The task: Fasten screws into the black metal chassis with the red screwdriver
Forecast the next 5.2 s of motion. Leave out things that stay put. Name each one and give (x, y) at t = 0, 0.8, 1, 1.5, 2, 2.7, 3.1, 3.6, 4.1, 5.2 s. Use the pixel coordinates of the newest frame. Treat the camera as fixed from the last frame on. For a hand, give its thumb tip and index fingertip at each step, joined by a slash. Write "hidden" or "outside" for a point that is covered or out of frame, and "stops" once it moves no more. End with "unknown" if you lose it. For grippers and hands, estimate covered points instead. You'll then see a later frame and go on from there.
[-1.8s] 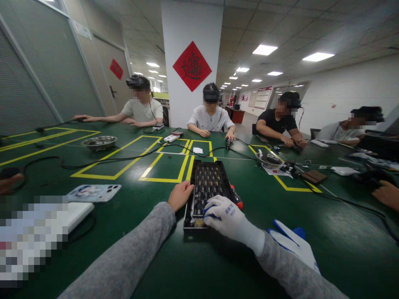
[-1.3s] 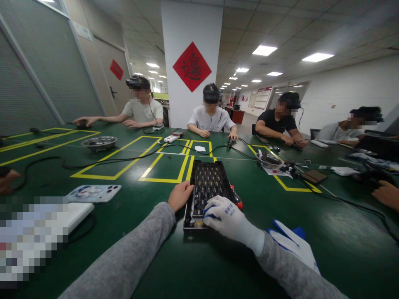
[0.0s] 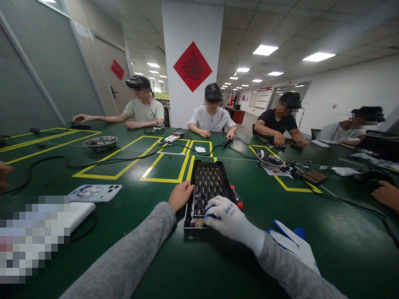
red and black screwdriver: (235, 194) (235, 194) (235, 194) (235, 194) (235, 195) (254, 178) (234, 191) (230, 193) (230, 194) (237, 192)
left hand: (193, 186)/(187, 192) (192, 186)/(187, 192) (193, 186)/(187, 192) (192, 185)/(188, 191) (195, 188)/(194, 190) (192, 190)/(182, 194) (193, 190)/(184, 194) (193, 190)/(184, 194) (194, 190)/(184, 195) (201, 196)/(198, 194)
right hand: (206, 221)/(206, 221) (205, 222)/(206, 221) (205, 224)/(207, 222) (213, 210)/(208, 192) (239, 192)/(231, 189) (249, 179)/(250, 171) (235, 188)/(234, 186) (230, 191)/(228, 188) (230, 192)/(229, 188) (238, 189)/(234, 187)

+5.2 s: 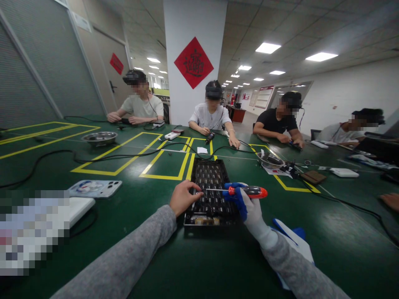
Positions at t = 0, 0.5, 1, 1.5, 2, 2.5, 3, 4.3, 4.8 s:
red and black screwdriver: (239, 191) (239, 192) (244, 188) (241, 189) (241, 190) (239, 190) (245, 189) (229, 198) (232, 196)
left hand: (202, 193)/(199, 191) (200, 192)/(199, 192) (202, 193)/(200, 192) (203, 194)/(202, 193) (202, 194)/(202, 193) (202, 196)/(202, 195) (197, 189)/(195, 191) (195, 214)/(188, 209) (193, 213)/(188, 209)
right hand: (240, 188)/(236, 185) (238, 189)/(235, 185) (244, 188)/(241, 183) (238, 190)/(237, 184) (237, 190)/(236, 185) (234, 191)/(234, 185) (240, 191)/(238, 185) (226, 201)/(224, 193) (229, 199)/(227, 192)

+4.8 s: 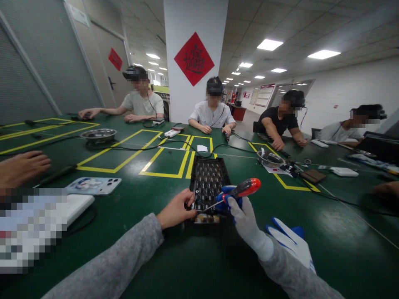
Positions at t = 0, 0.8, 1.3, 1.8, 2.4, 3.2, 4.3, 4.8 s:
left hand: (193, 211)/(188, 207) (194, 212)/(189, 206) (194, 211)/(190, 206) (197, 208)/(197, 212) stops

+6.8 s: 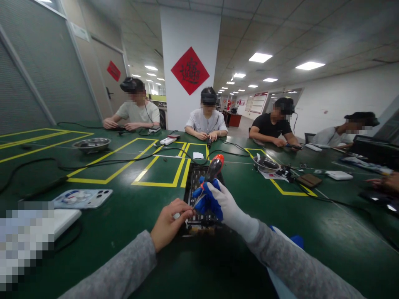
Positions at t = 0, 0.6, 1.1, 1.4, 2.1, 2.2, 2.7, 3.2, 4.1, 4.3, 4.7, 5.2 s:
red and black screwdriver: (207, 181) (211, 189) stops
left hand: (193, 212)/(194, 217) (194, 217)/(196, 221) stops
right hand: (208, 183)/(203, 181) (214, 190)/(205, 187) (214, 189)/(207, 185) (214, 190)/(208, 187) (215, 190)/(206, 187) (214, 191)/(206, 187) (212, 191)/(205, 189) (211, 192)/(205, 190) (213, 192)/(205, 187) stops

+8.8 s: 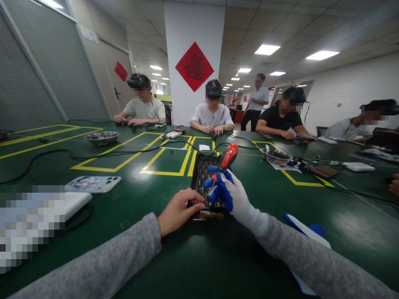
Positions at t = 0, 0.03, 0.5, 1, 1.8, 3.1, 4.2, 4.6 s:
red and black screwdriver: (219, 171) (220, 171) (222, 171) (222, 171) (223, 172) (232, 171) stops
left hand: (204, 205)/(204, 205) (203, 204)/(205, 205) (203, 203)/(204, 204) (204, 204)/(203, 205) (202, 201)/(206, 205) (198, 195)/(200, 192) (196, 196)/(197, 193) (199, 199)/(201, 194)
right hand: (221, 172)/(213, 171) (222, 172)/(213, 170) (222, 172)/(213, 169) (222, 173)/(214, 169) (222, 174)/(213, 170) (232, 171)/(229, 165) stops

